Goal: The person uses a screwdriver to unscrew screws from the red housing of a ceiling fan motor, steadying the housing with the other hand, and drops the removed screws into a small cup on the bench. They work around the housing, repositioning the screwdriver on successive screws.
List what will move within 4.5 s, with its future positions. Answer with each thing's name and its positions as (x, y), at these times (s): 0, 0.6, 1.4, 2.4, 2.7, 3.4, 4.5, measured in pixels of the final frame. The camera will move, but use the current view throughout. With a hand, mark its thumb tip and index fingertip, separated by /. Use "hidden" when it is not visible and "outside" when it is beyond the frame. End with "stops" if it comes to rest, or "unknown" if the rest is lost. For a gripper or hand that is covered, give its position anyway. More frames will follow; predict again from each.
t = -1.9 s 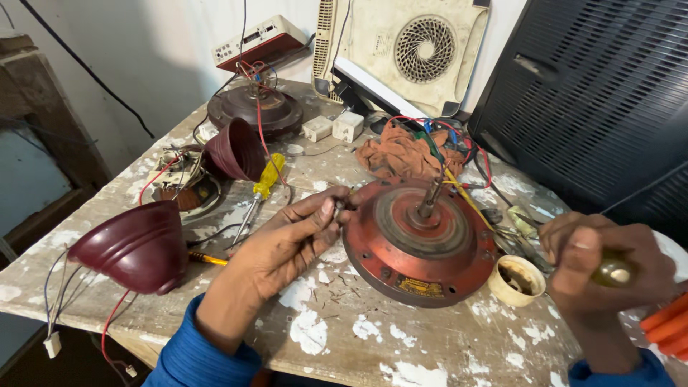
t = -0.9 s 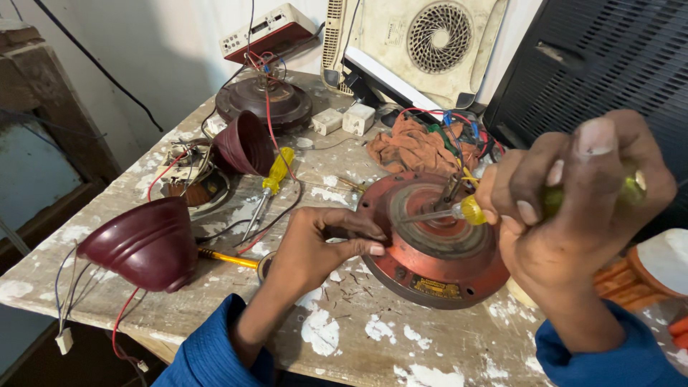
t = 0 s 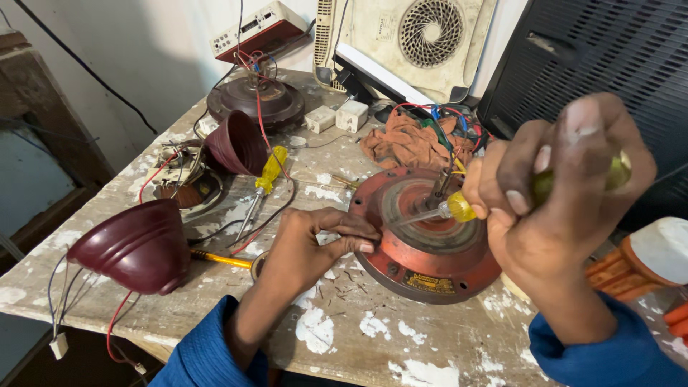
large yellow-handled screwdriver: (471, 202) (459, 183) (447, 174) (444, 171) (433, 160) (429, 157) (402, 159)
right hand: (585, 123)/(558, 162) (551, 56)/(519, 123) (513, 41)/(494, 112) (499, 37)/(482, 102) (472, 24)/(461, 88) (470, 13)/(450, 76) (444, 39)/(385, 76)

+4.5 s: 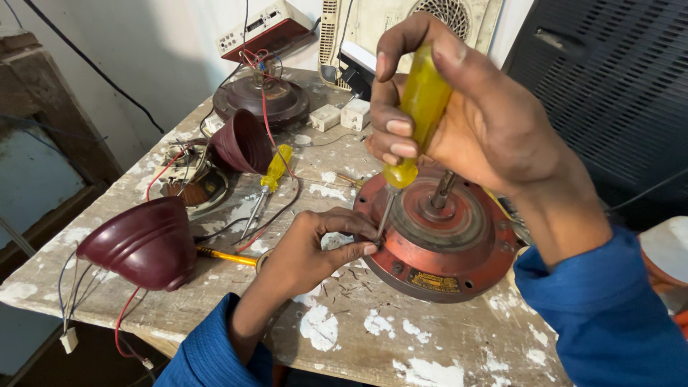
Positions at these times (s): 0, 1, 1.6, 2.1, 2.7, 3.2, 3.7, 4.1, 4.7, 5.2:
large yellow-handled screwdriver: (406, 157) (406, 141) (406, 145) (382, 148) (404, 145) (367, 166) (385, 155) (385, 158) (376, 157) (386, 156)
left hand: (372, 252)/(375, 236) (371, 234)/(375, 231) (372, 235)/(377, 228) (374, 240)/(377, 231) (373, 237)/(378, 228) (371, 242)/(375, 235) (372, 245)/(379, 234) stops
right hand: (449, 36)/(389, 74) (462, 17)/(397, 56) (441, 25)/(409, 58) (394, 62)/(364, 12) (385, 92)/(409, 29) (335, 148)/(328, 64) (347, 118)/(374, 36) (361, 138)/(380, 62) (370, 128)/(349, 49) (349, 124)/(367, 39)

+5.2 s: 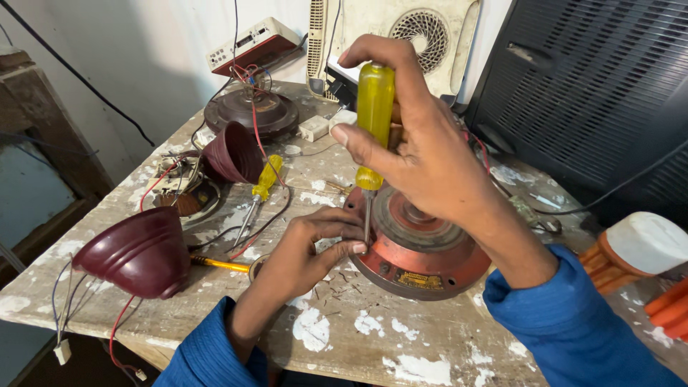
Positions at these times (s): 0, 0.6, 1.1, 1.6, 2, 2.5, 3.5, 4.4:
large yellow-handled screwdriver: (371, 162) (365, 167) (373, 163) (374, 163) (380, 167) (367, 168) (390, 162) (389, 166)
left hand: (362, 252)/(366, 235) (359, 249)/(363, 235) (360, 250)/(362, 234) (360, 253)/(361, 235) (360, 255)/(363, 235) (358, 253)/(365, 237) (359, 255)/(355, 237) (329, 227)/(344, 219)
right hand: (335, 134)/(350, 56) (356, 149)/(346, 81) (332, 135)/(338, 72) (344, 129)/(339, 64) (365, 141)/(359, 88) (366, 128)/(343, 82) (363, 120)/(374, 62) (365, 131)/(361, 84)

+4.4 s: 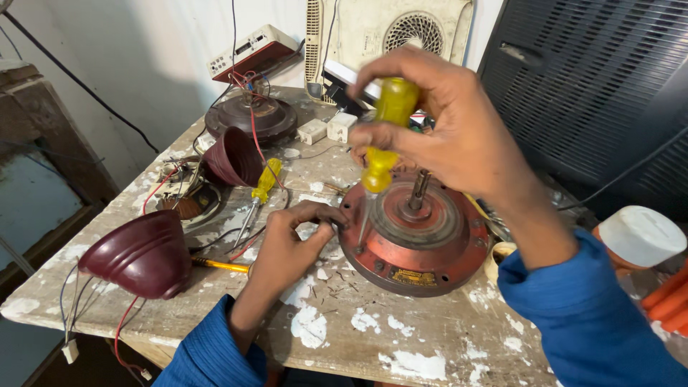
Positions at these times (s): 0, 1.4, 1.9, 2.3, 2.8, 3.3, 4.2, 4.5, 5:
large yellow-handled screwdriver: (381, 166) (362, 169) (376, 170) (368, 168) (385, 165) (383, 171) (368, 170) (367, 157) (357, 171)
left hand: (328, 228)/(343, 220) (327, 229)/(338, 218) (330, 231)/(341, 220) (334, 237)/(343, 228) (348, 246)/(357, 231) (351, 243)/(357, 234) (357, 250)/(357, 236) (352, 239)/(355, 231) (358, 247)/(357, 235)
right hand: (357, 133)/(351, 88) (369, 134)/(339, 85) (369, 122)/(358, 97) (337, 145)/(339, 78) (367, 142)/(370, 92) (361, 142)/(362, 107) (352, 151)/(338, 101) (341, 124)/(347, 75) (351, 158)/(325, 85)

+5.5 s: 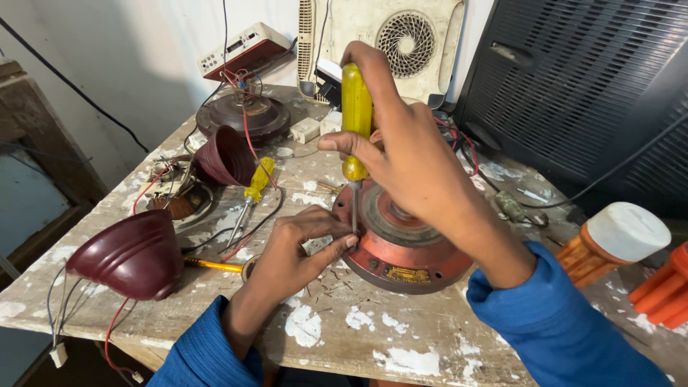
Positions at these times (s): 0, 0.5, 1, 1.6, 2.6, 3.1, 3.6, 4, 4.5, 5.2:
large yellow-handled screwdriver: (356, 156) (357, 157) (355, 156) (349, 159) (348, 158) (410, 110) (481, 128) (520, 128) (520, 131) (523, 139)
left hand: (351, 242)/(352, 231) (350, 245)/(350, 232) (349, 247)/(353, 229) (349, 247)/(351, 229) (348, 245)/(348, 231) (348, 254)/(353, 236) (387, 247)/(390, 234) (473, 269)/(476, 266) (482, 258)/(479, 260) (484, 260)/(484, 266)
right hand: (331, 137)/(353, 47) (336, 143)/(370, 60) (346, 160)/(337, 57) (364, 164)/(338, 56) (351, 157)/(353, 52) (412, 100)/outside (463, 109)/(494, 13) (508, 86)/(561, 20) (500, 95)/(547, 42) (512, 99)/(576, 49)

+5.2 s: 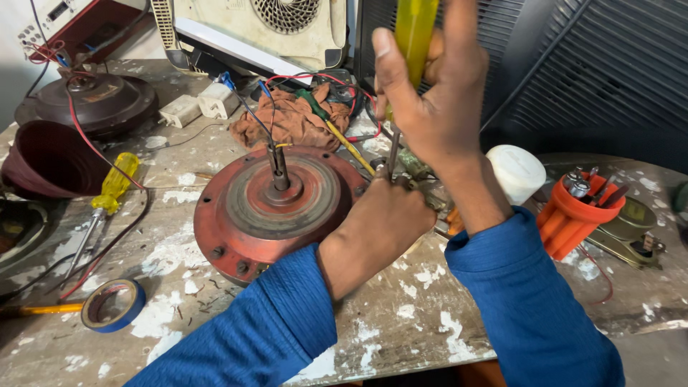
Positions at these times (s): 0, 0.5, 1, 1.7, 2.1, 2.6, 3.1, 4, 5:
large yellow-handled screwdriver: (404, 88) (438, 72) (417, 82) (399, 95) (396, 100) (401, 101) (403, 111) (399, 117) (399, 117)
small metal screw: hidden hidden hidden (353, 206) (320, 234) (251, 190) (234, 188) (238, 191) (231, 191)
left hand: (403, 222)/(404, 227) (392, 210)/(396, 210) (348, 167)/(357, 163) (334, 214)/(341, 192) (308, 235)/(310, 211) (235, 189)/(247, 174) (226, 180)/(234, 169) (233, 193)/(238, 181) (232, 182)/(229, 172)
right hand: (384, 42)/outside (446, 22)/outside (415, 24)/outside (395, 45)/(439, 4) (391, 53)/(427, 19) (400, 62)/(435, 25) (408, 66)/(446, 35) (402, 77)/(440, 44) (401, 76)/(438, 45)

